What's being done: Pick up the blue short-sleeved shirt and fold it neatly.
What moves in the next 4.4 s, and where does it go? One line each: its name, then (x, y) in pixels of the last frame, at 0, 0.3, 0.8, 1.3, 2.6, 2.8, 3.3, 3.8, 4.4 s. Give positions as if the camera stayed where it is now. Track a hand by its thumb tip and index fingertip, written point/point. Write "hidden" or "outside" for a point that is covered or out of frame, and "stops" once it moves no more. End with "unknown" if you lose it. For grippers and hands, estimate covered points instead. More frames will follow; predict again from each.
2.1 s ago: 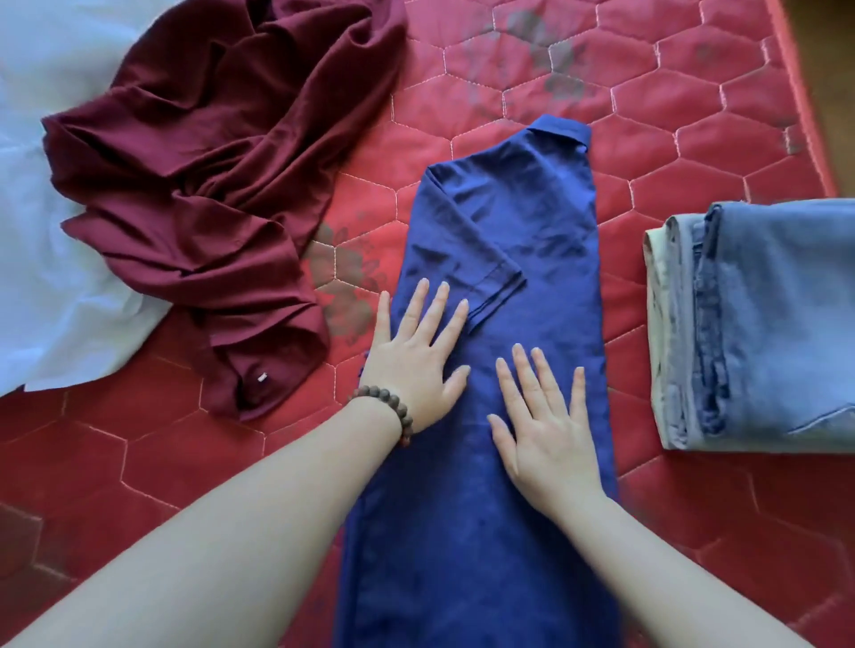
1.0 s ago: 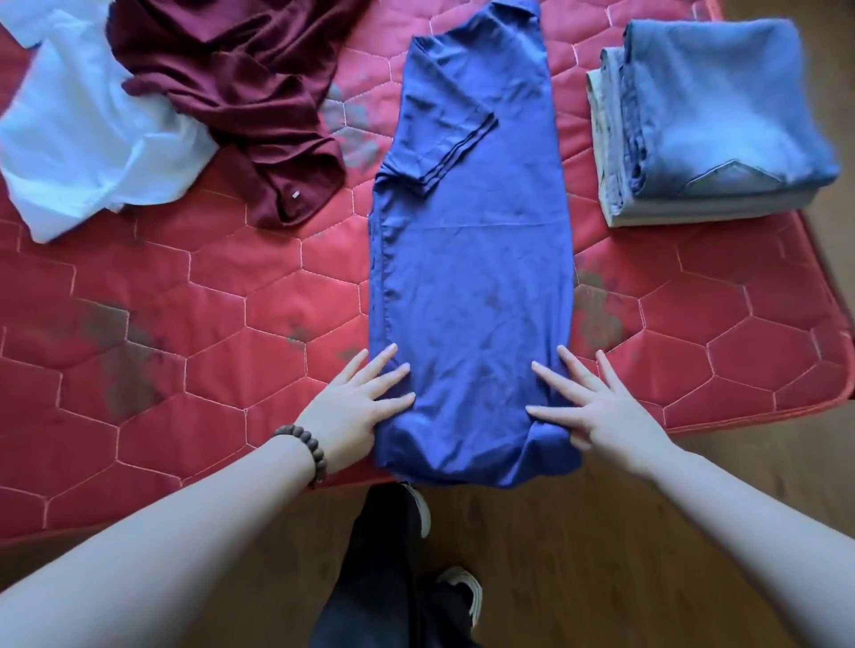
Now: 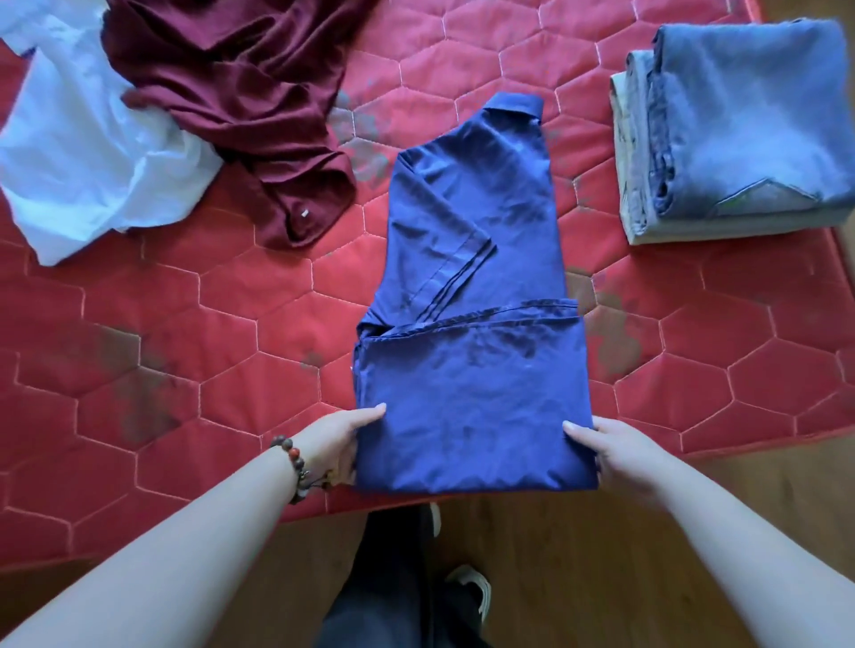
blue short-sleeved shirt: (474, 314) (474, 317) (472, 313) (473, 309) (458, 272) (461, 283) (458, 270) (447, 312) (433, 322)
left hand: (391, 411)/(405, 426) (384, 368)/(396, 378) (367, 242)/(373, 240) (352, 157)/(356, 145) (462, 276)/(443, 238) (436, 280)/(415, 234) (430, 332)/(429, 287) (521, 183)/(581, 184) (468, 197)/(475, 183)
right hand: (558, 424)/(543, 426) (560, 360)/(548, 355) (533, 229)/(533, 243) (537, 111)/(533, 112) (468, 261)/(460, 226) (490, 257)/(490, 225) (489, 317)/(492, 276) (528, 264)/(577, 228) (544, 233)/(547, 230)

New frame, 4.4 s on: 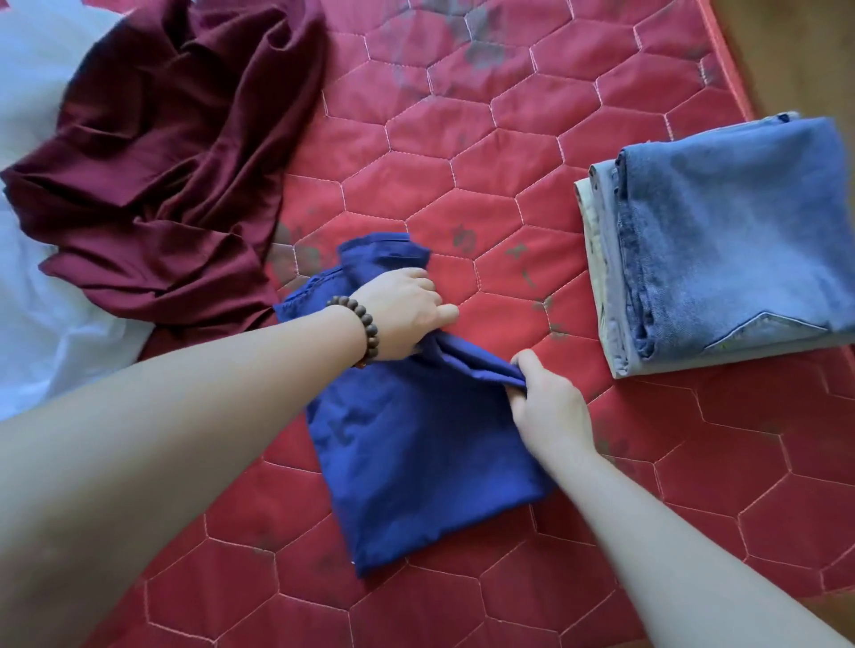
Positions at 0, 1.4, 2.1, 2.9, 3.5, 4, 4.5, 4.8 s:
blue short-sleeved shirt: (414, 421) (432, 390) (425, 433) (462, 416) (460, 402) (456, 415) (457, 404) (457, 406)
left hand: (425, 339)/(431, 322) (317, 402)/(333, 395) (313, 402)/(304, 355) (406, 320)/(401, 295) (426, 347)/(408, 298) (415, 346)/(398, 294) (418, 463)/(411, 405) (414, 532)/(423, 478)
right hand: (512, 379)/(516, 375) (437, 563)/(426, 541) (451, 354)/(458, 295) (465, 258)/(469, 247) (442, 270)/(447, 224) (466, 350)/(470, 304) (489, 436)/(497, 381) (511, 508)/(499, 453)

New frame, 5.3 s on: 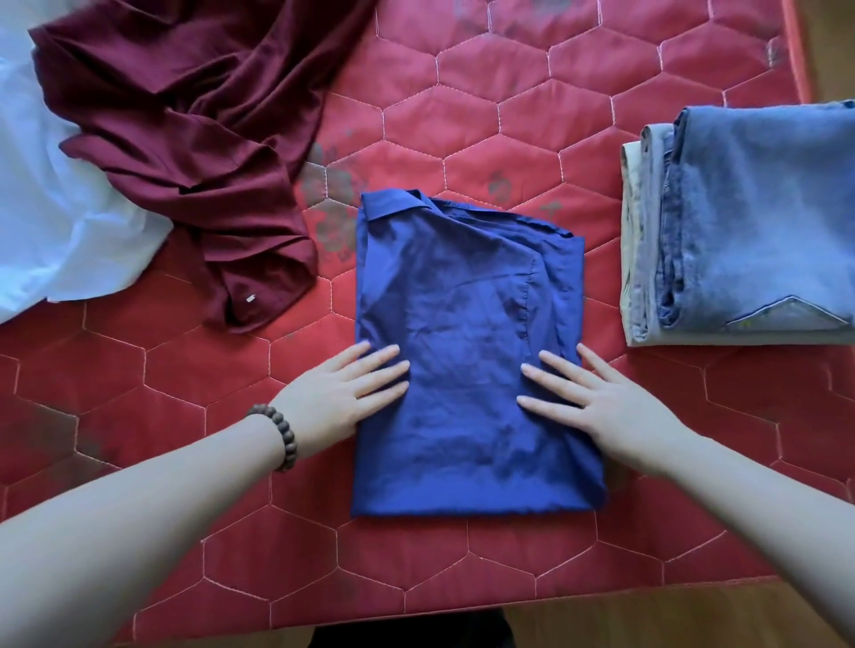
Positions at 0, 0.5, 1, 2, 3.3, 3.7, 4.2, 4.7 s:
blue short-sleeved shirt: (470, 358) (475, 300) (475, 294) (473, 308) (512, 414) (654, 457) (668, 434) (656, 432)
left hand: (347, 406)/(392, 381) (373, 294)/(381, 312) (358, 262)/(339, 263) (431, 272)/(424, 217) (467, 411)/(457, 365) (642, 476)/(628, 422) (686, 503)/(661, 434) (624, 522)/(559, 425)
right hand: (591, 405)/(528, 391) (555, 312)/(556, 322) (561, 301)/(572, 312) (512, 282)/(529, 241) (602, 408)/(614, 376) (794, 470)/(810, 438) (821, 485)/outside outside

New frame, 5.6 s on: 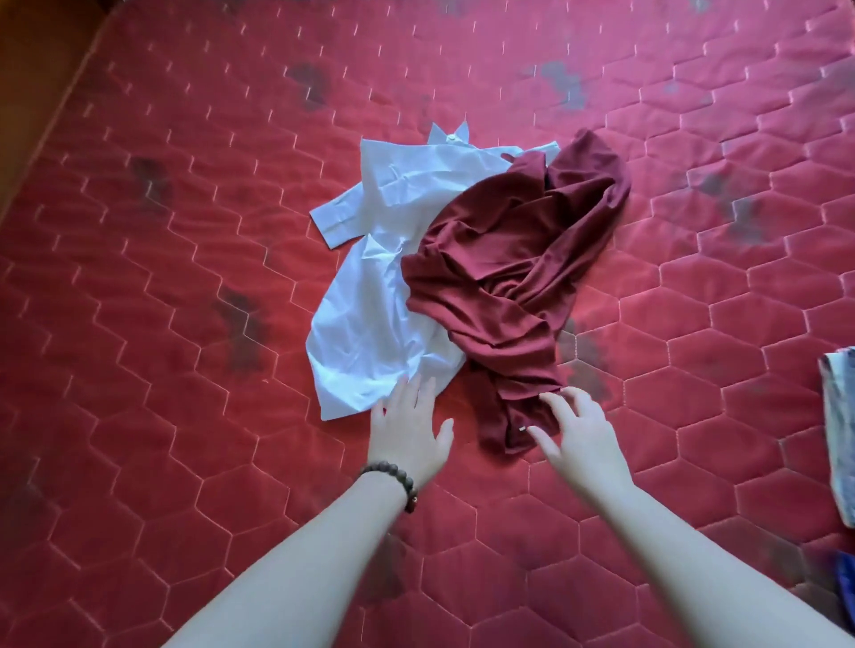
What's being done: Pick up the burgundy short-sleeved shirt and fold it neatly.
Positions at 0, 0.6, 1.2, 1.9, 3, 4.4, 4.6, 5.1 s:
burgundy short-sleeved shirt: (518, 267) (512, 272) (705, 149) hidden hidden hidden hidden hidden
left hand: (447, 415)/(430, 374) (473, 348)/(475, 352) unknown
right hand: (531, 431)/(544, 396) (549, 384)/(533, 368) unknown

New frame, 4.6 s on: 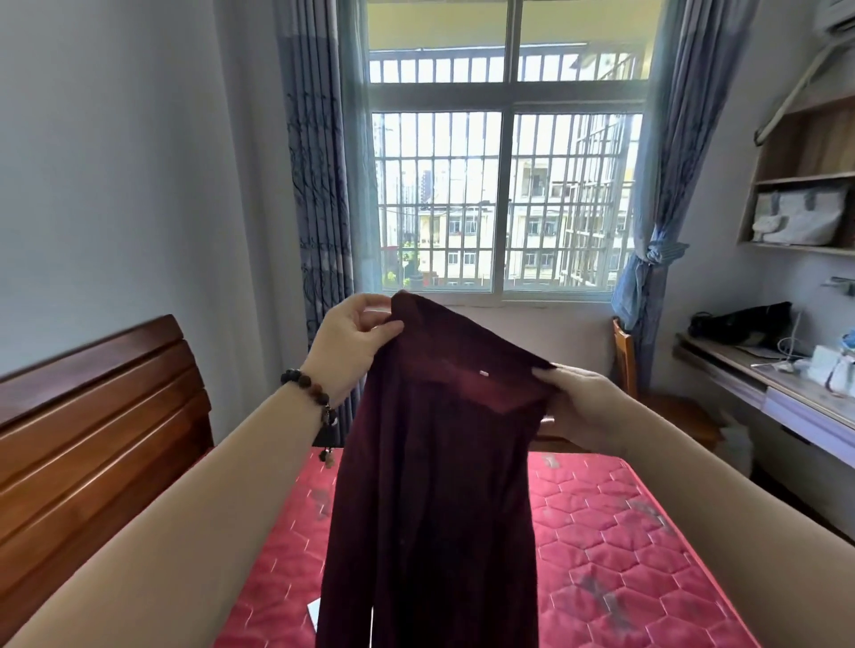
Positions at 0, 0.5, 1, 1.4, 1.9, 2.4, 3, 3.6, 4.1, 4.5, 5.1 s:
burgundy short-sleeved shirt: (441, 481) (465, 480) (457, 466) (433, 483) (414, 499) (447, 498) (444, 510) (449, 497) (434, 498) (445, 509) (451, 500)
left hand: (400, 326)/(400, 308) (391, 331)/(396, 340) (404, 340)/(412, 337) (447, 352)/(454, 353) (448, 355)/(446, 369) (429, 351)/(433, 360) (473, 381)/(471, 394) (441, 352)/(446, 359) (437, 342)/(445, 346) (414, 379)/(424, 383) (430, 354)/(428, 352)
right hand: (527, 374)/(507, 374) (526, 362)/(507, 357) (537, 352)/(520, 354) (459, 350)/(452, 326) (445, 342)/(448, 359) (480, 348)/(474, 359) (472, 361)/(466, 381) (522, 394)/(503, 392) (521, 424)/(512, 419) (529, 407)/(516, 406) (541, 405)/(528, 409)

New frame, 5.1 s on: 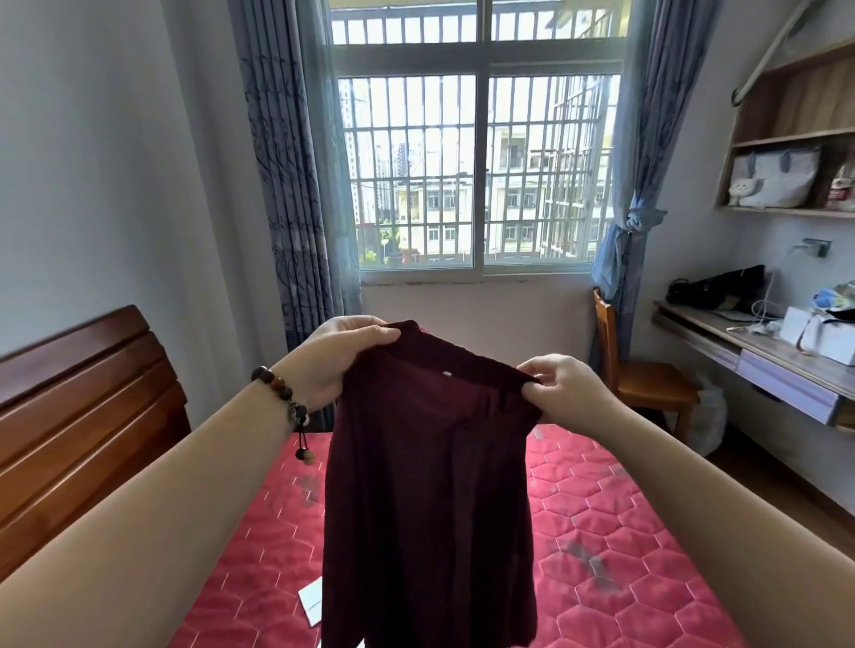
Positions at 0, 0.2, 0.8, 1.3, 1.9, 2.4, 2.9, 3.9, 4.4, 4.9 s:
burgundy short-sleeved shirt: (430, 494) (426, 485) (451, 486) (477, 471) (487, 460) (466, 495) (467, 529) (466, 515) (490, 520) (494, 529)
left hand: (401, 339)/(399, 337) (386, 327)/(402, 324) (379, 375)/(384, 352) (407, 341)/(381, 351) (384, 319)/(393, 329) (385, 376)/(405, 364) (473, 369)/(466, 377) (471, 374)/(465, 352) (465, 390)/(472, 400) (466, 434)/(462, 438)
right hand: (524, 386)/(510, 391) (517, 382)/(505, 385) (529, 333)/(529, 338) (543, 289)/(550, 303) (561, 283)/(559, 297) (545, 338)/(540, 349) (482, 371)/(490, 373) (495, 379)/(487, 357) (528, 381)/(517, 367) (538, 364)/(551, 361)

